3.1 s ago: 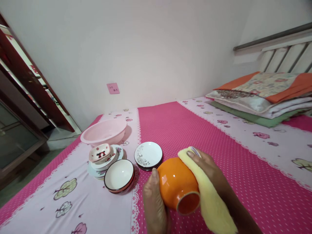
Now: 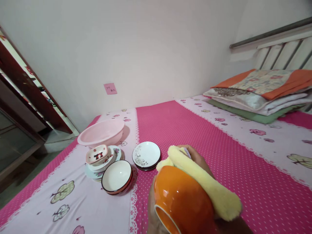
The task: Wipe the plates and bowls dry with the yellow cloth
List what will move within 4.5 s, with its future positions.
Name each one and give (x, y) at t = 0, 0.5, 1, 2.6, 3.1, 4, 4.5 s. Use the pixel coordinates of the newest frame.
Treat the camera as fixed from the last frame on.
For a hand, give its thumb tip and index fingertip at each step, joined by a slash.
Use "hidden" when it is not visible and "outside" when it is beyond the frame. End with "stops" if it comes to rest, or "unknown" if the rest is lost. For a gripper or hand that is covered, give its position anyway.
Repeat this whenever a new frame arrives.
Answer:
orange bowl with white interior: hidden hidden hidden (165, 169) (174, 168) (169, 180) (176, 181)
yellow cloth: hidden (172, 175) (182, 183) (180, 160) (187, 156) (224, 143) (198, 176)

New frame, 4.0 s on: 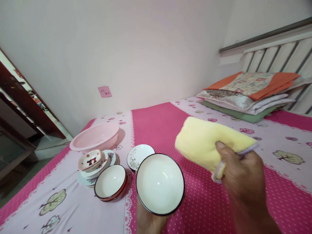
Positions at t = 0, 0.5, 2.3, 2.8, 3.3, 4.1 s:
orange bowl with white interior: (160, 184) (167, 184) hidden (161, 142) (165, 146) (166, 146)
yellow cloth: (211, 144) (190, 178) (217, 142) (215, 140) (212, 141) (187, 145)
left hand: (138, 182)/(155, 167) (146, 174)/(161, 163) unknown
right hand: (218, 142)/(213, 140) (174, 169)/(184, 173) (227, 131)/(223, 134) (227, 131)/(224, 135) (223, 132)/(221, 136) (191, 146)/(185, 137)

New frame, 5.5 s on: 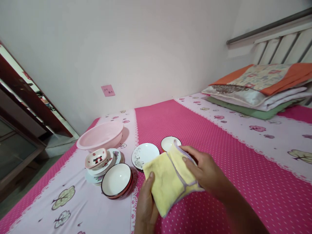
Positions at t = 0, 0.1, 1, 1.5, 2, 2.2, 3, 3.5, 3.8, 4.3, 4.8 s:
yellow cloth: (170, 179) (165, 180) (167, 178) (164, 176) (158, 175) (160, 175) (149, 170) (154, 170) (158, 171) (163, 171) (169, 170)
orange bowl with white interior: (117, 180) (117, 180) (117, 180) (117, 180) (117, 180) (117, 180) (117, 180) (117, 180) (117, 181) (140, 170) (147, 170)
left hand: (155, 172)/(158, 163) (156, 171)/(160, 164) (157, 174)/(158, 165) (149, 174)/(147, 164) (139, 170)/(142, 160) (142, 170)/(140, 161) (140, 170)/(143, 163) (108, 185)/(104, 190) (105, 190)/(109, 192) (130, 174)/(132, 182) (133, 170)/(140, 162)
right hand: (183, 157)/(176, 147) (174, 166)/(165, 153) (171, 156)/(170, 157) (167, 163)/(168, 156) (169, 181)/(161, 167) (170, 175)/(162, 166) (161, 180)/(147, 165) unknown

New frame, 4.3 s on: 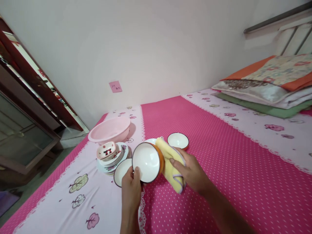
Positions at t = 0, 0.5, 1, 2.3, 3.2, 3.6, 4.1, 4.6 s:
yellow cloth: (171, 164) (176, 164) (183, 146) (186, 170) (194, 173) (178, 187) (179, 180) (167, 184)
orange bowl with white interior: (147, 162) (154, 163) (159, 164) (166, 167) (167, 165) (164, 169) (167, 167) (162, 167)
left hand: (138, 166)/(140, 173) (141, 162)/(148, 155) (141, 162)/(146, 155) (154, 163)/(161, 157) (156, 163)/(163, 155) (155, 176)/(155, 157) (158, 168)/(161, 156) (149, 164)/(154, 158)
right hand: (172, 157)/(168, 149) (173, 157)/(168, 150) (188, 153)/(183, 140) (165, 177)/(159, 179) (169, 176)/(160, 177) (166, 174)/(160, 166) (170, 173)/(162, 172) (161, 180)/(156, 184)

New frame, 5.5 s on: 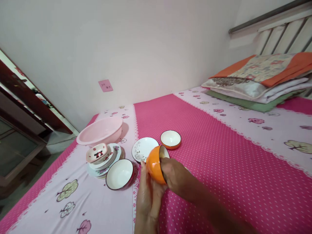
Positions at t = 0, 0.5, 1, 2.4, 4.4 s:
yellow cloth: (164, 184) (168, 185) (184, 189) (181, 153) (186, 177)
orange bowl with white interior: (157, 164) (156, 167) (165, 168) (154, 167) (164, 179)
left hand: (146, 160)/(154, 153) (144, 165)/(149, 159) (151, 173)/(156, 159) (141, 162)/(144, 169) (145, 162)/(150, 174)
right hand: (158, 172)/(154, 177) (158, 176)/(154, 182) (165, 167)/(162, 168) (181, 148)/(175, 140) (169, 152)/(173, 163)

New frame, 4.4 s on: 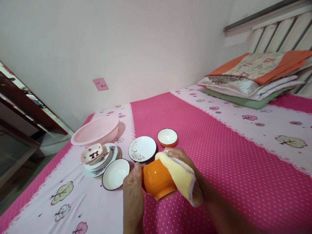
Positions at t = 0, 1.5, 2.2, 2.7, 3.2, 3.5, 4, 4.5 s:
yellow cloth: (181, 175) (183, 173) (165, 180) (164, 175) (167, 172) (169, 170) (177, 179) (177, 154)
orange bowl with white interior: (159, 179) (157, 175) (154, 179) (151, 169) (148, 161) (146, 162) (149, 160) (155, 163)
left hand: (140, 162)/(145, 174) (128, 162)/(141, 164) (142, 163)/(148, 180) unknown
right hand: (165, 151)/(169, 162) (167, 147)/(166, 159) (154, 163)/(152, 155) (167, 148)/(159, 147) unknown

